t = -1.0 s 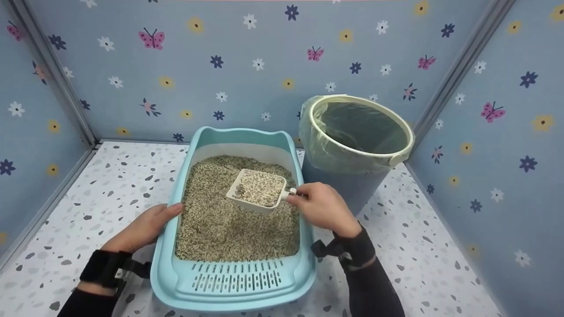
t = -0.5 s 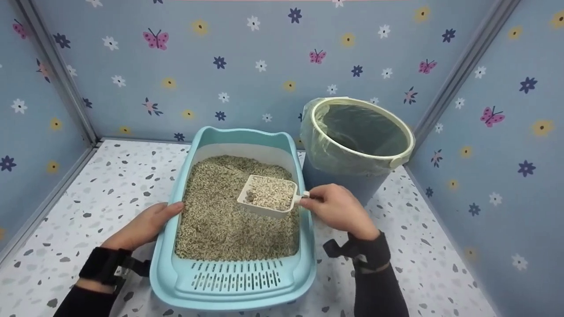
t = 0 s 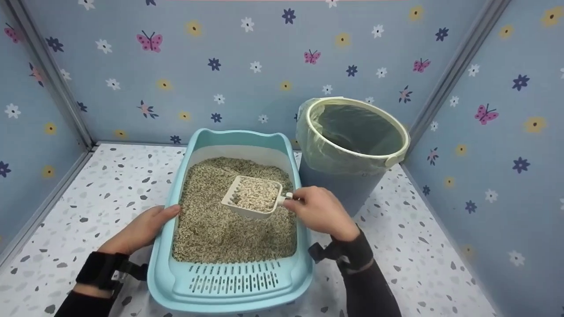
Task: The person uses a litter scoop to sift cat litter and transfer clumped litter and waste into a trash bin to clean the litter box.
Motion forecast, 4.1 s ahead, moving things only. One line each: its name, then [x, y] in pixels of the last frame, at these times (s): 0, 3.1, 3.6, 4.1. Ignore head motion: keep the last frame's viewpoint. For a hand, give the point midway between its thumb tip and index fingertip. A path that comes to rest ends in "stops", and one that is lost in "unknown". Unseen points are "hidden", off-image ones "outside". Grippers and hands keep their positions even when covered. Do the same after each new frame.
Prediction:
white slotted litter scoop: [257, 196] [269, 197] [262, 200] [269, 200]

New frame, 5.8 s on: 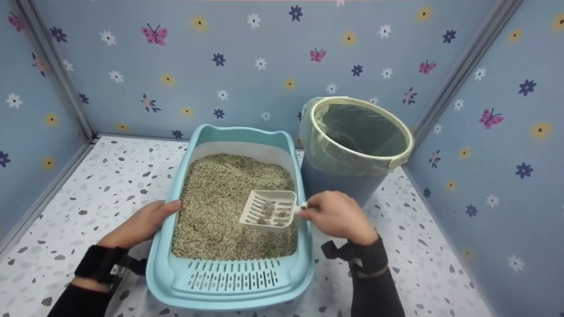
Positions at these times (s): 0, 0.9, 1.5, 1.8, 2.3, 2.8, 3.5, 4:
white slotted litter scoop: [274, 209] [266, 204] [269, 193] [283, 175] [321, 136] [353, 120] [363, 116] [360, 120]
right hand: [294, 211] [289, 210] [297, 202] [312, 185] [349, 150] [370, 135] [381, 135] [389, 134]

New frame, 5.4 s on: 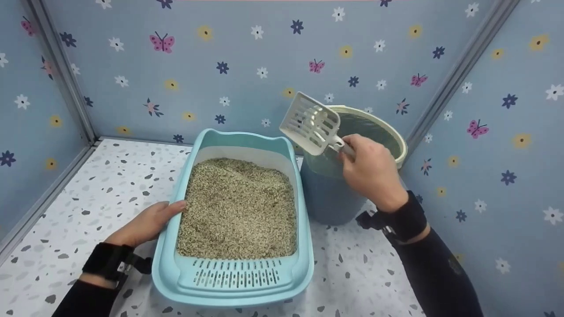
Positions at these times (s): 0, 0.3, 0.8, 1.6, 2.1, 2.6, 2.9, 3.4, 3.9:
white slotted litter scoop: [314, 126] [284, 149] [255, 189] [242, 204] [253, 211] stops
left hand: [181, 203] [181, 203] [181, 203] [181, 204] [182, 203] [181, 203] [181, 207] [177, 225] [168, 216]
right hand: [335, 145] [305, 162] [273, 195] [257, 212] [262, 201] [305, 197] [300, 199] [297, 200] [293, 203]

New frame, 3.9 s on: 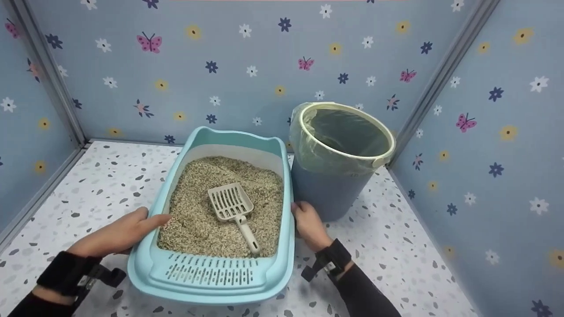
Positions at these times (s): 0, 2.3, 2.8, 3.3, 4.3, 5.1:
light blue litter box: [221, 217] [196, 217] [195, 219] [197, 217] stops
left hand: [158, 216] [100, 213] [102, 227] [102, 215] unknown
right hand: [285, 201] [272, 209] [281, 200] [283, 208] [291, 209] [295, 210]

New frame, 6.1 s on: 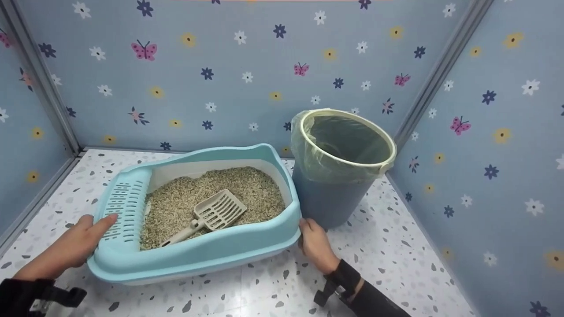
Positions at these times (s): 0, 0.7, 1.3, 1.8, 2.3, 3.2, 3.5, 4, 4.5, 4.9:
left hand: [103, 216] [102, 224] [99, 220] [97, 219] [92, 221] [98, 216] [99, 214] [107, 204] [121, 204] [127, 201]
right hand: [294, 219] [291, 211] [292, 215] [290, 215] [289, 208] [291, 211] [289, 212] [291, 216] [292, 211] [294, 217]

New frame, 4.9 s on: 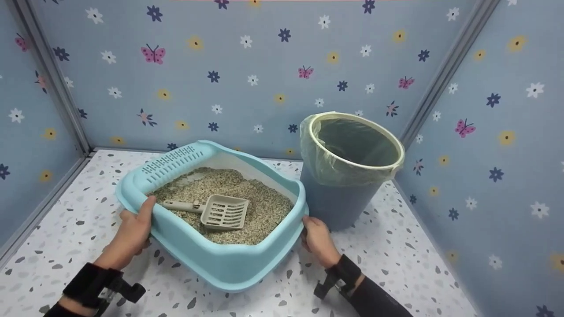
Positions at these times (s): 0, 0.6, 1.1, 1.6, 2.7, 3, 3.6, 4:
light blue litter box: [214, 214] [217, 214] [219, 215] [221, 216] [227, 217] stops
left hand: [136, 200] [144, 196] [152, 201] [157, 190] [163, 190] [163, 198] [166, 190] [164, 199]
right hand: [298, 217] [300, 219] [299, 212] [300, 223] [296, 225] [292, 216] [292, 228] [288, 213]

